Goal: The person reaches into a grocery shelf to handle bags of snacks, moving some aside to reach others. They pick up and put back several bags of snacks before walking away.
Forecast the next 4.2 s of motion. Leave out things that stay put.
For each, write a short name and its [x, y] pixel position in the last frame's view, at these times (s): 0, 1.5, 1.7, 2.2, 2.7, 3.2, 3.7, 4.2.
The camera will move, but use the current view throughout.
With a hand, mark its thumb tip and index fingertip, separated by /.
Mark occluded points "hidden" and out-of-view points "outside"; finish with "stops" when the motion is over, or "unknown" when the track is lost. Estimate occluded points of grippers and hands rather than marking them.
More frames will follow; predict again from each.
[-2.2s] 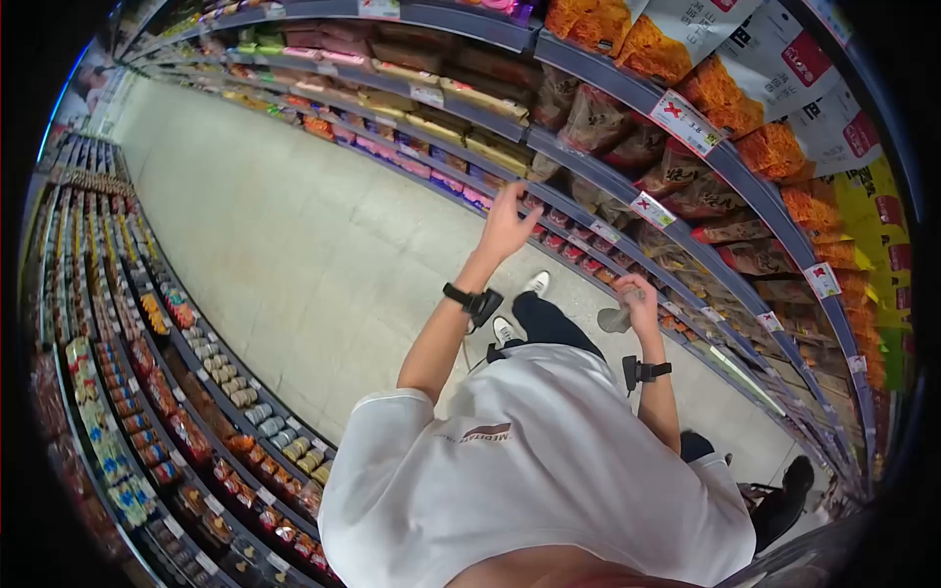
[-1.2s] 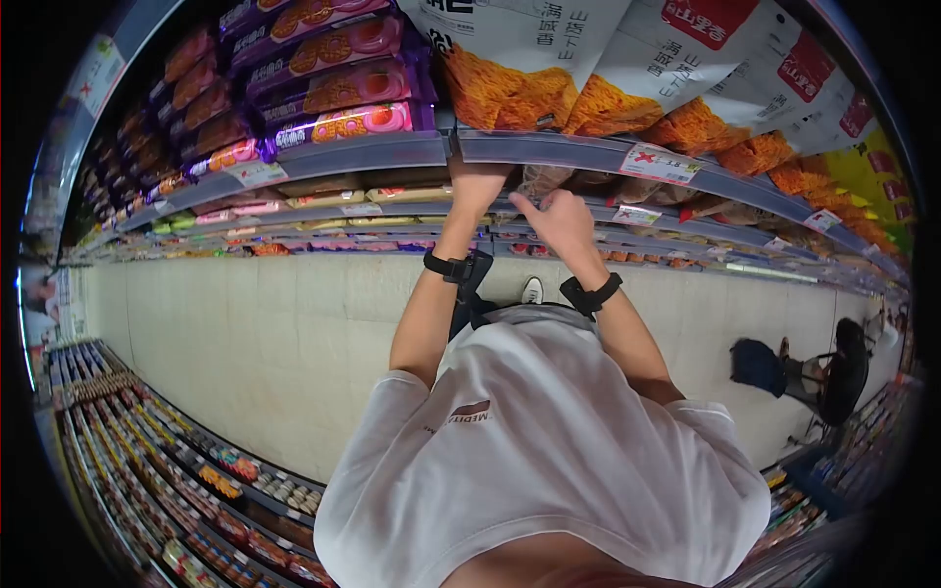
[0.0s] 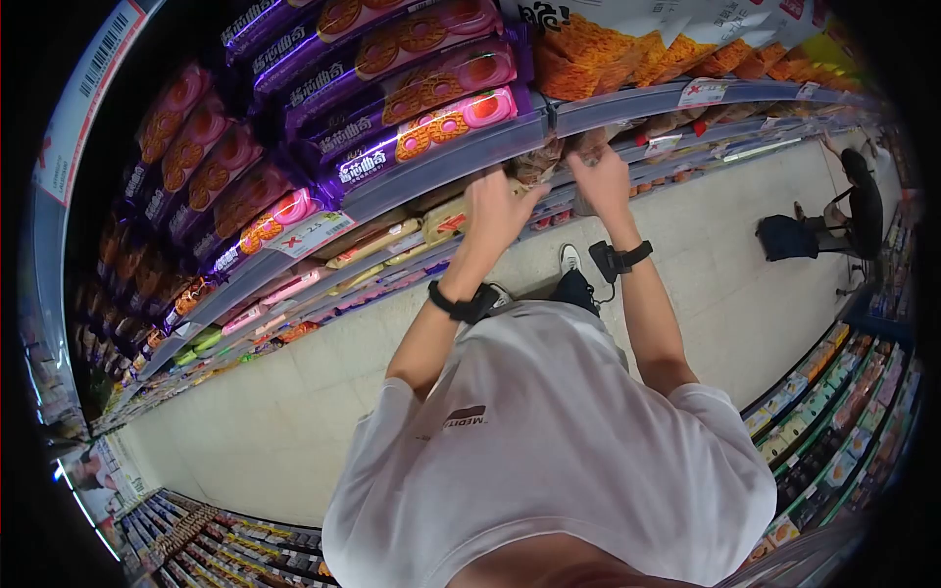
brown snack bag with red top: [537, 162] [532, 157] [532, 157] [532, 157] [532, 157] [532, 157] [544, 144] [531, 151]
flat gold biscuit packet: [448, 216] [473, 194] [465, 198] [466, 190] [470, 194] [464, 200] stops
left hand: [540, 189]/[511, 152] [466, 220]/[460, 204] [445, 231]/[441, 211] [439, 220]/[441, 205] [447, 229]/[444, 212] [534, 201]/[495, 166] [564, 153]/[518, 128] [565, 171]/[537, 168]
right hand: [570, 155]/[589, 152] [481, 212]/[479, 187] [478, 207]/[477, 179] [472, 200]/[480, 182] [480, 211]/[484, 183] [585, 152]/[609, 160] [567, 145]/[578, 154] [617, 137]/[633, 146]

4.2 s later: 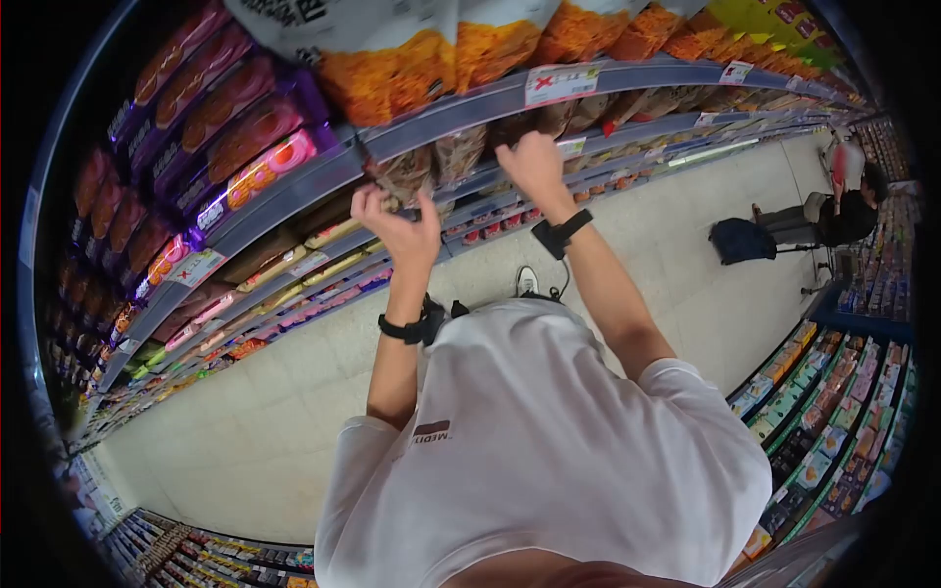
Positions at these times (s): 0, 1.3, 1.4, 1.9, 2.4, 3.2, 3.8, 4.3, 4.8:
brown snack bag with red top: [400, 172] [374, 184] stops
brown snack bag with red top: [459, 151] [441, 151] stops
left hand: [423, 190]/[385, 192] [491, 152]/[483, 161] [488, 152]/[481, 160] [490, 154]/[480, 160] [529, 175]/[515, 179] [532, 159]/[521, 163] [534, 185]/[526, 190] [527, 196]/[518, 198] [505, 223]/[498, 226]
right hand: [500, 148]/[522, 155] [544, 136]/[548, 142] [547, 134]/[552, 142] [540, 141]/[542, 148] [579, 136]/[590, 147] [585, 143]/[586, 150] [606, 127]/[607, 133] [626, 131]/[626, 136] [634, 120]/[637, 127]

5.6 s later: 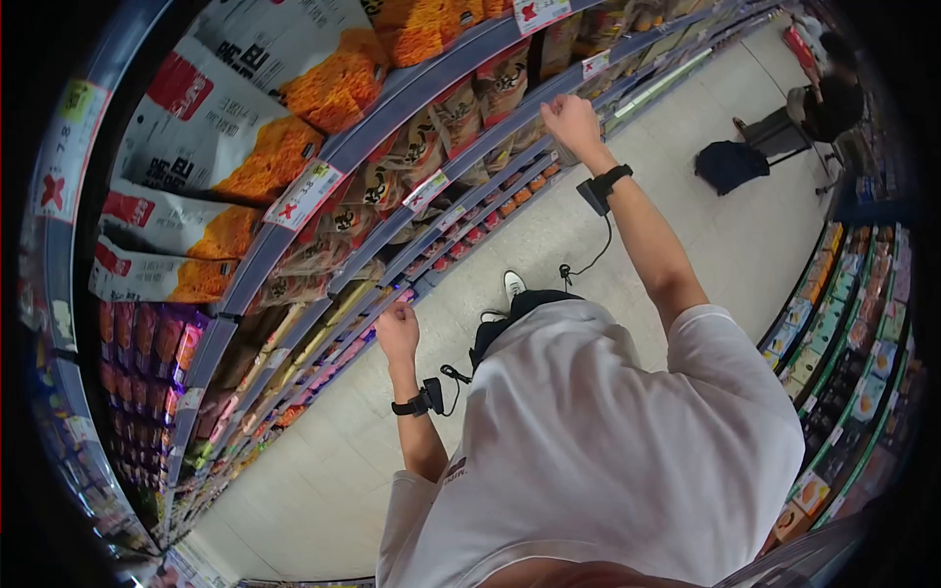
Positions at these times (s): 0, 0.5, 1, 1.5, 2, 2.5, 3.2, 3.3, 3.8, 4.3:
left hand: [406, 308]/[405, 306] [473, 282]/[472, 280] [566, 137]/[559, 133] [551, 69]/[543, 70] [544, 46]/[543, 47] [549, 63]/[551, 62] [547, 73]/[539, 80] [556, 67]/[543, 69] [554, 54]/[552, 66] [545, 58]/[539, 53]
right hand: [542, 106]/[554, 113] [541, 74]/[556, 78] [564, 67]/[568, 77] [557, 68]/[565, 76] [560, 69]/[564, 74] [566, 71]/[567, 76] stops

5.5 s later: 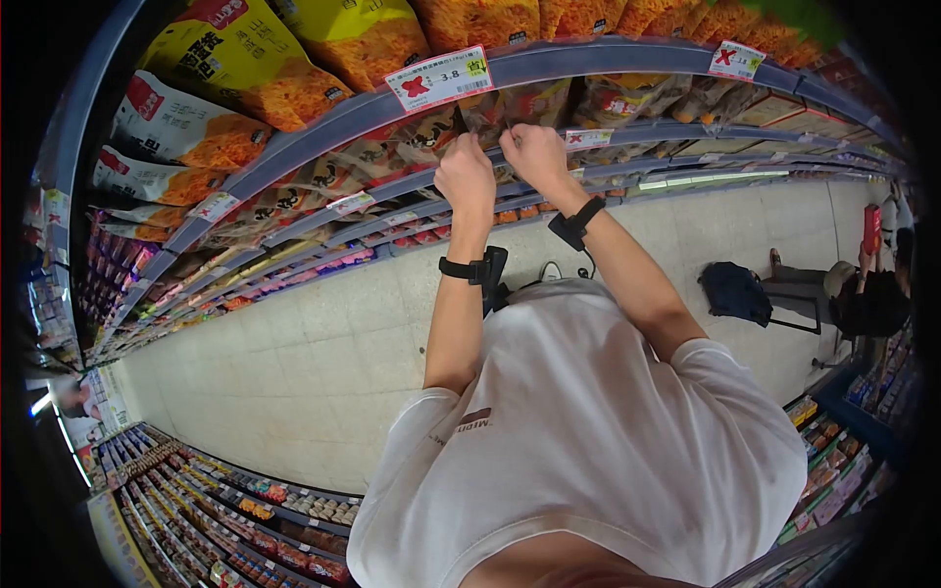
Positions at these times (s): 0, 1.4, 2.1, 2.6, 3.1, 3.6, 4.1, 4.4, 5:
clear snack bag with yellow top: [617, 100] [616, 101] [606, 97] [584, 101] stops
clear bag of brown snacks: hidden [700, 99] [700, 99] [700, 99] [685, 92] [663, 89] [651, 90] [643, 90] [636, 93]
left hand: [474, 137]/[471, 144] [506, 145]/[497, 152] [593, 147]/[572, 119] [570, 119]/[560, 130] [569, 124]/[558, 130] [568, 126]/[556, 128] [569, 133]/[557, 126] [576, 150]/[567, 144] [488, 209]/[485, 206]
right hand: [504, 131]/[514, 141] [609, 123]/[654, 120] [605, 120]/[635, 122] [591, 127]/[619, 120] [653, 108]/[665, 115] [642, 106]/[649, 111] [627, 110]/[628, 120] [621, 109]/[625, 116] [693, 118]/[703, 128]

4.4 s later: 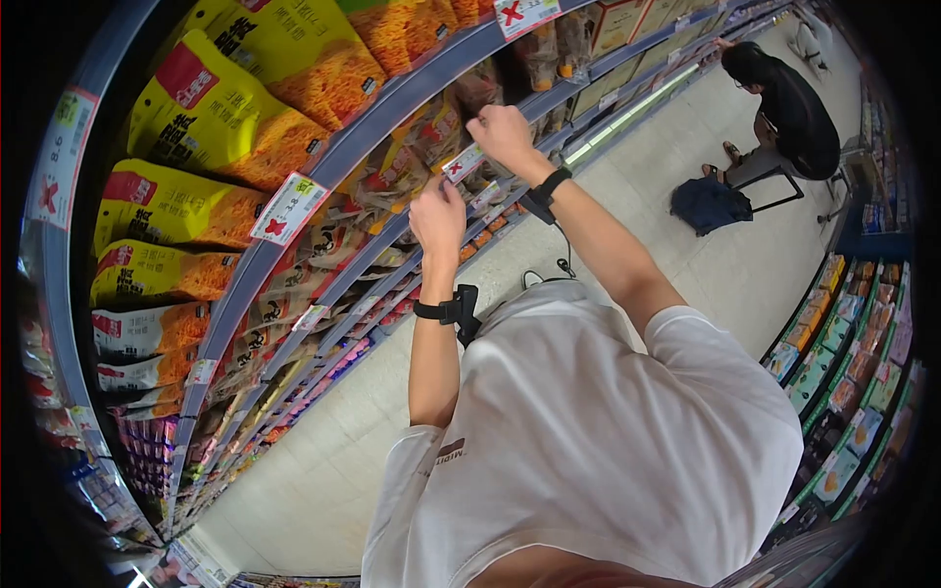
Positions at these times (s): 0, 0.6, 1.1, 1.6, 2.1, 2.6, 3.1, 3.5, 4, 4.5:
grey cleaning cloth: hidden hidden hidden hidden [600, 113] [587, 112] [572, 225] [512, 292] [442, 373] [386, 366]
clear bag of brown snacks: [538, 57] [538, 57] [538, 55] [520, 63] [523, 65] [523, 65] hidden hidden hidden hidden
left hand: [449, 183]/[442, 181] [414, 271]/[413, 267] [446, 365]/[451, 368] [459, 367]/[461, 362] [449, 372]/[453, 369] [468, 378]/[469, 371] [456, 398]/[461, 395] [450, 442]/[454, 440] [412, 464]/[413, 461] [332, 390]/[318, 389]
right hand: [472, 119]/[482, 121] [544, 81]/[563, 84] [544, 73]/[552, 74] [531, 85]/[537, 86] [567, 60]/[588, 50] [560, 62]/[569, 60] [548, 199]/[549, 199] [480, 294]/[487, 289] [423, 369]/[419, 365] [367, 356]/[359, 344]

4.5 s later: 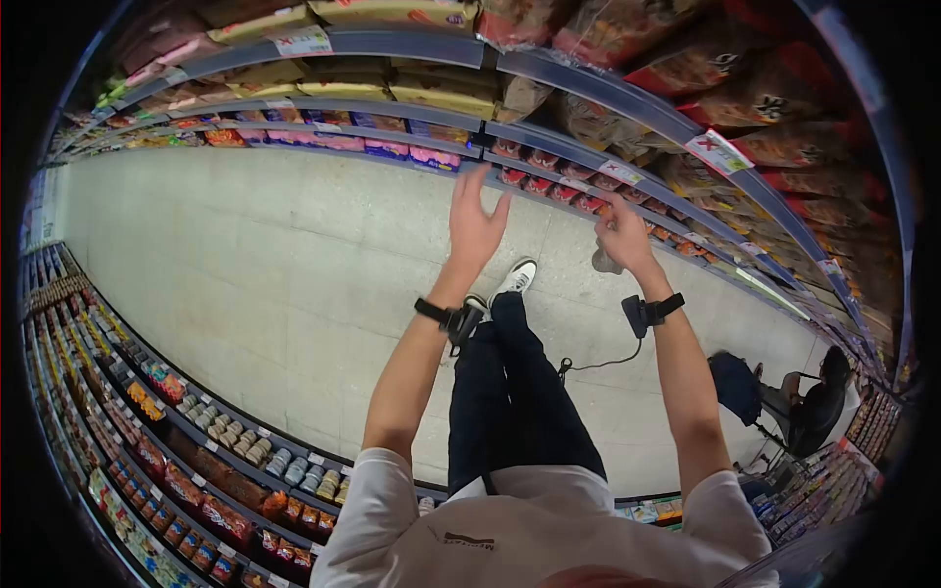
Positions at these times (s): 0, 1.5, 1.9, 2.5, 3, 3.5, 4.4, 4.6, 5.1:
grey cleaning cloth: [606, 260] [556, 188] [599, 197] [600, 189] [602, 164] [618, 188] [624, 181] [628, 175] [621, 184]
snack bag with yellow top and red dot: hidden [608, 135] [614, 136] [625, 136] [639, 138] [615, 142] [553, 117] [544, 105] [545, 109]
clear snack bag with yellow trim: hidden [560, 107] [566, 111] [598, 121] [607, 123] [615, 129] [629, 139] [632, 141] [615, 138]
left hand: [509, 196]/[487, 169] [567, 131]/[549, 119] [572, 128]/[555, 132] [596, 151]/[600, 139] [557, 157]/[565, 149] [577, 159]/[558, 117] [556, 133]/[552, 115] [567, 115]/[558, 105] [548, 130]/[525, 138]
right hand: [600, 224]/[600, 200] [556, 141]/[561, 136] [605, 149]/[625, 157] [603, 147]/[634, 136] [630, 135]/[634, 133] [647, 154]/[647, 146] [657, 148]/[656, 144] [661, 153]/[658, 146] [650, 153]/[649, 144]

